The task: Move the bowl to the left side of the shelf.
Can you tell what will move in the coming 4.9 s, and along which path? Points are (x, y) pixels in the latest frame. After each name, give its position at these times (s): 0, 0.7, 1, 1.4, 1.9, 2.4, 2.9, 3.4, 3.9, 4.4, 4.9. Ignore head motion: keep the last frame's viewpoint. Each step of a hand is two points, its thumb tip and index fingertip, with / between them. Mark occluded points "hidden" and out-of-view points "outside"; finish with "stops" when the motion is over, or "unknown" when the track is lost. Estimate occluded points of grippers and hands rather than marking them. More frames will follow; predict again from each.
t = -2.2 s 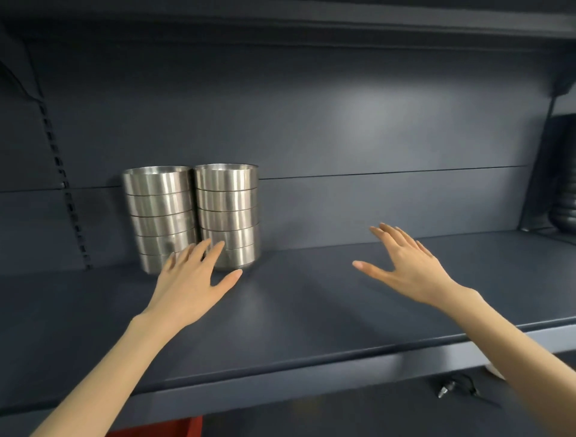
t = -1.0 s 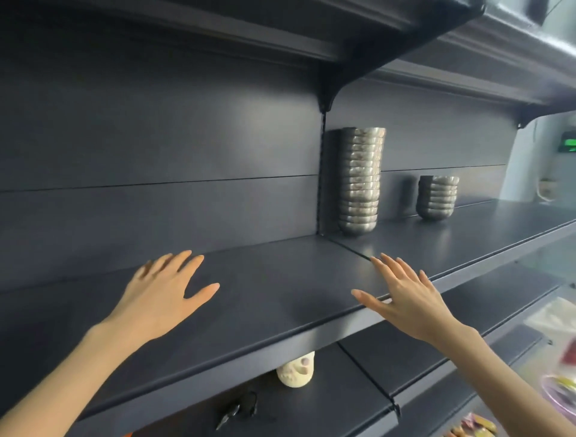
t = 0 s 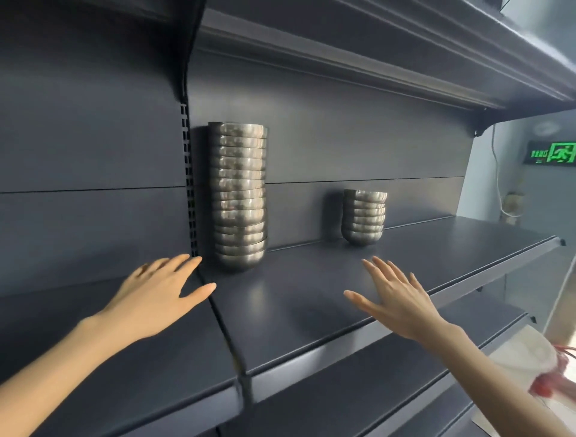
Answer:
left hand: (215, 280)/(203, 247) (354, 246)/(331, 227) (367, 218)/(345, 204) (365, 201)/(345, 194) (371, 211)/(350, 197) (369, 220)/(345, 198) (374, 218)/(349, 196) (367, 218)/(354, 199) (374, 199)/(347, 187) (374, 206)/(346, 192) (373, 204)/(351, 190)
right hand: (348, 293)/(363, 256) (409, 259)/(408, 231) (393, 235)/(400, 209) (388, 200)/(393, 190) (374, 189)/(368, 189) (374, 196)/(371, 190) (380, 204)/(374, 191) (375, 206)/(374, 198) (379, 204)/(386, 189) (376, 213)/(388, 192) (377, 210)/(385, 190)

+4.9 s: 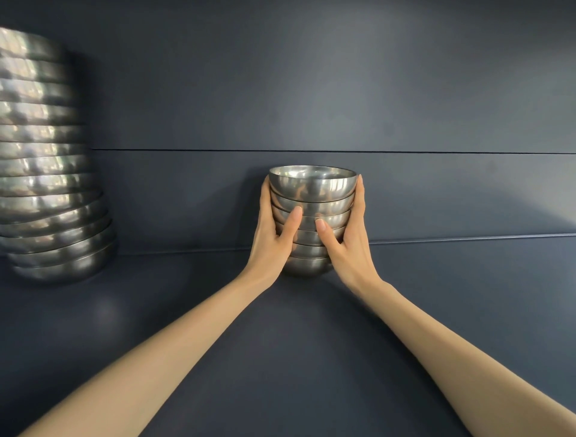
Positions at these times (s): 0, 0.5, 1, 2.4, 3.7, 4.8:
stack of six steel bowls: (311, 220) (283, 219) (237, 252) outside outside outside
left hand: (302, 205)/(273, 171) (270, 196)/(240, 158) (218, 223)/(182, 167) outside outside outside
right hand: (314, 218)/(358, 175) (285, 211)/(331, 158) (241, 236)/(302, 168) outside outside outside

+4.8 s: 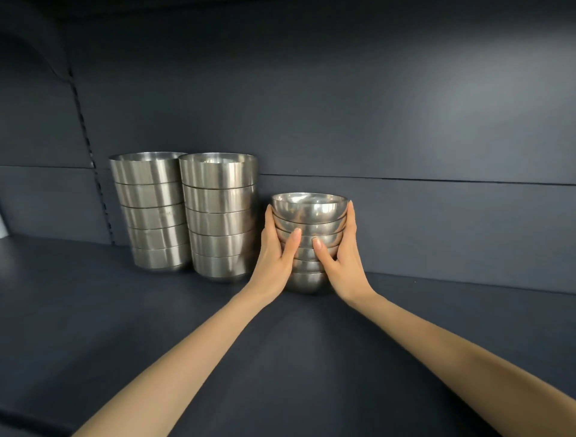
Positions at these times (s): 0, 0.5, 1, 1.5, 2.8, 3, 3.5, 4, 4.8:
stack of six steel bowls: (309, 241) (304, 241) (299, 241) (294, 238) (294, 238) (294, 238) (294, 238) (294, 238) hidden
left hand: (305, 222)/(277, 198) (294, 259)/(268, 217) (300, 271)/(267, 221) (291, 258)/(260, 205) (248, 295)/(256, 241) (270, 299)/(271, 240) (344, 327)/(332, 263) outside/(516, 285) outside
right hand: (310, 237)/(348, 200) (303, 242)/(348, 205) (288, 216)/(341, 193) (307, 249)/(356, 199) (310, 294)/(341, 230) (334, 313)/(370, 245) (531, 377)/(561, 303) outside unknown

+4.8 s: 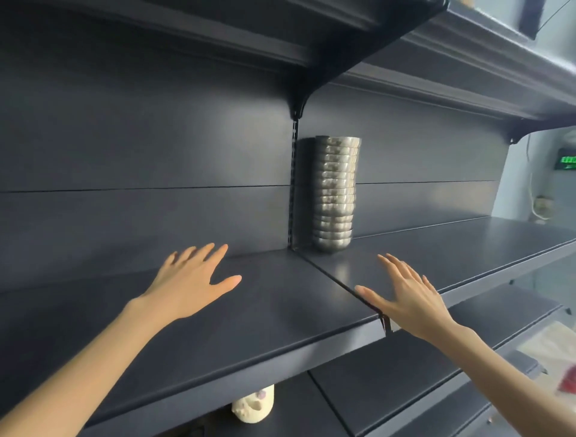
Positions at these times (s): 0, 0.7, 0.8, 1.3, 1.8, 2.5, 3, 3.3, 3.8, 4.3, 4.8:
stack of four steel bowls: (337, 154) (337, 154) (337, 154) (337, 154) (340, 156) (340, 155) (344, 151) (352, 143) (343, 142) (295, 170) (276, 201)
left hand: (240, 272)/(226, 238) (315, 199)/(301, 179) (319, 190)/(304, 169) (339, 151)/(318, 131) (347, 151)/(318, 129) (343, 160)/(320, 131) (346, 156)/(322, 126) (354, 144)/(329, 111) (347, 144)/(319, 106) (306, 175)/(289, 159) (283, 209)/(260, 178)
right hand: (359, 287)/(378, 251) (368, 210)/(384, 191) (362, 199)/(381, 179) (355, 160)/(370, 141) (349, 156)/(358, 137) (347, 157)/(361, 135) (350, 154)/(367, 130) (360, 144)/(380, 117) (352, 144)/(371, 116) (305, 167)/(321, 136) (290, 204)/(303, 173)

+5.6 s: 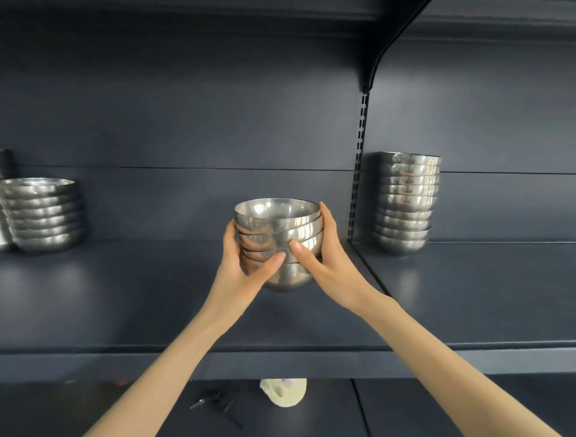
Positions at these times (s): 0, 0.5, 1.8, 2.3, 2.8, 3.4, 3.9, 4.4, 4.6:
stack of four steel bowls: (279, 242) (169, 225) (114, 227) (114, 227) (117, 226) (110, 225) (104, 224) stops
left hand: (287, 254)/(253, 212) (159, 238)/(144, 195) (94, 240)/(76, 203) (98, 238)/(81, 209) (98, 235)/(88, 217) (85, 235)/(70, 214) (70, 238)/(67, 213) (13, 258)/(51, 230) (30, 261)/(56, 231)
right hand: (288, 240)/(315, 199) (165, 229)/(192, 194) (99, 226)/(126, 211) (89, 205)/(131, 207) (100, 210)/(131, 209) (77, 213)/(130, 205) (87, 220)/(123, 206) (87, 255)/(132, 220) (97, 272)/(158, 235)

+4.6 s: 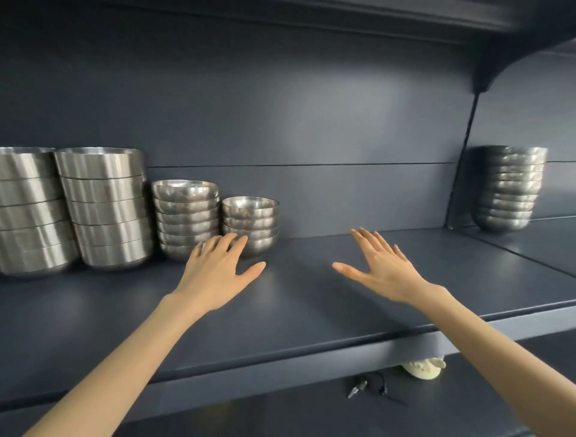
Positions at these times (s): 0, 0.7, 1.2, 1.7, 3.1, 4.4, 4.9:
stack of four steel bowls: (516, 165) (516, 165) (516, 165) (516, 165) (513, 166) (519, 162) (547, 139)
left hand: (266, 262)/(245, 232) (395, 251)/(363, 219) (477, 243)/(438, 214) (491, 195)/(462, 175) (527, 158)/(489, 139) (542, 151)/(495, 131) (575, 131)/(526, 103)
right hand: (337, 265)/(353, 228) (531, 275)/(532, 233) outside outside (539, 154)/(529, 143) (545, 153)/(538, 137) (575, 131)/(570, 111)

